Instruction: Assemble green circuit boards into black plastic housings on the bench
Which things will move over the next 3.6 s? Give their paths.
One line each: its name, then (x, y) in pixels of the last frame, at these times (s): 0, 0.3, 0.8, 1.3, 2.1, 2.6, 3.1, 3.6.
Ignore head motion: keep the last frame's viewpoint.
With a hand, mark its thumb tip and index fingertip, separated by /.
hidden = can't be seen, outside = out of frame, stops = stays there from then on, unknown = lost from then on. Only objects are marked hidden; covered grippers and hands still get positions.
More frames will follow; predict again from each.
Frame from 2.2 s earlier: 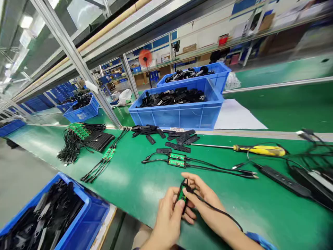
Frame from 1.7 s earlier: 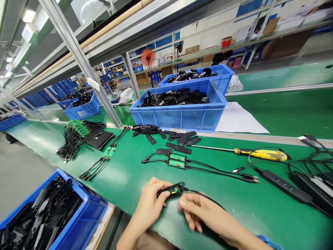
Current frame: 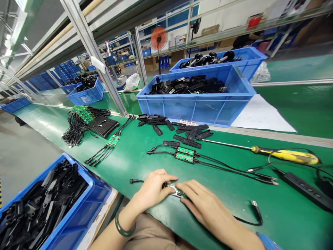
green circuit board with black cables: (177, 192) (177, 191) (179, 191) (179, 189) (184, 164) stops
green circuit board with black cables: hidden hidden hidden hidden (114, 141) (125, 136) (153, 165) (188, 201)
black plastic housing: hidden hidden hidden hidden hidden hidden (158, 132) (156, 148)
left hand: (174, 191)/(179, 180) (162, 185)/(167, 187) (165, 188)/(171, 187) (168, 189)/(169, 186) (117, 147)/(114, 143) (118, 142)/(122, 152) (154, 138)/(162, 131) (151, 144)/(153, 141)
right hand: (185, 197)/(176, 189) (189, 195)/(178, 193) (189, 195)/(178, 193) (188, 193)/(178, 192) (195, 185)/(180, 177) (181, 206)/(169, 201) unknown

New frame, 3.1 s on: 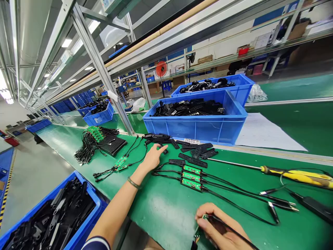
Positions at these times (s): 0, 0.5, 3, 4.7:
green circuit board with black cables: (159, 183) (197, 226) hidden (185, 216)
black plastic housing: (163, 150) (162, 166) hidden (187, 220)
left hand: (160, 156)/(167, 149) (157, 161)/(159, 159) unknown

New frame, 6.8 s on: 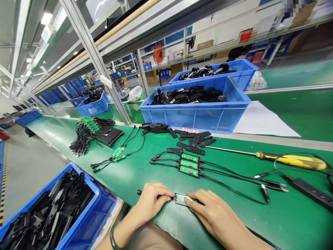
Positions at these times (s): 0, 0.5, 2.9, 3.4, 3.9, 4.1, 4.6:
green circuit board with black cables: (183, 199) (184, 200) (187, 176) stops
green circuit board with black cables: hidden hidden hidden hidden hidden (190, 214) (195, 206)
black plastic housing: hidden hidden hidden hidden (148, 138) (158, 155) (192, 199)
left hand: (169, 196)/(176, 196) (174, 196)/(179, 197) (160, 141)/(164, 135) (160, 140)/(163, 133) (155, 139)/(151, 135) (164, 157)/(156, 147) (190, 203)/(198, 204)

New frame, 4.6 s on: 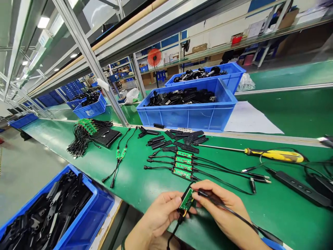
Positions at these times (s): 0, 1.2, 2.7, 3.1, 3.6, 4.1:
green circuit board with black cables: (187, 199) (186, 203) (174, 201) (172, 191) (175, 198) (176, 198)
black plastic housing: (185, 193) (184, 199) (174, 204) (174, 203) stops
left hand: (182, 196)/(191, 198) (186, 205)/(191, 210) (172, 197)/(178, 196) (168, 195)/(174, 191) (163, 195)/(166, 194) (162, 195)/(169, 194)
right hand: (192, 193)/(191, 191) (188, 198)/(185, 199) (186, 213)/(184, 212) (179, 207)/(174, 196) (189, 202)/(176, 200) (190, 202)/(176, 199)

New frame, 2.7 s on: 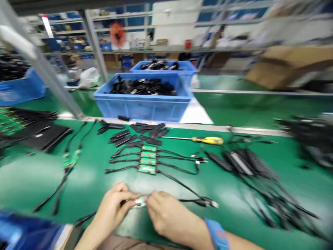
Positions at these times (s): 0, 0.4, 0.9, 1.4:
green circuit board with black cables: (139, 202) (138, 192) (140, 199) (141, 199)
left hand: (137, 199)/(143, 195) (134, 198)/(140, 190) (128, 199)/(131, 197) (127, 202)/(135, 198)
right hand: (151, 211)/(149, 210) (145, 208)/(139, 197) (154, 199)/(141, 200) (155, 198)/(142, 200)

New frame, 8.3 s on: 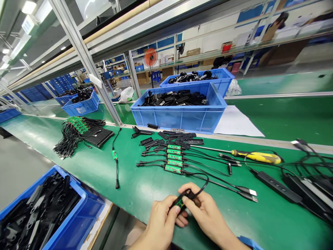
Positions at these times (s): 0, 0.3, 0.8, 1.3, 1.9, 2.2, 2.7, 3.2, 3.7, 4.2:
green circuit board with black cables: (181, 202) (174, 197) (172, 200) (172, 200) (173, 201) (173, 201) (173, 200) (167, 195) stops
black plastic housing: (178, 199) (173, 193) (172, 203) (172, 203) (173, 204) (173, 205) (173, 203) (166, 199) stops
left hand: (183, 203)/(187, 207) (173, 202)/(177, 197) (166, 198)/(173, 193) (168, 198)/(173, 193) (168, 199)/(174, 195) (169, 200)/(175, 195) (169, 199)/(175, 194) (163, 205)/(165, 188) (157, 192)/(162, 190) (157, 192)/(162, 193)
right hand: (180, 196)/(179, 196) (211, 196)/(196, 166) (199, 202)/(198, 201) (183, 199)/(182, 202) (190, 208)/(178, 200) (189, 207)/(179, 201) (185, 202)/(181, 204) (181, 201)/(169, 198) (182, 199)/(171, 197) (183, 198)/(171, 196)

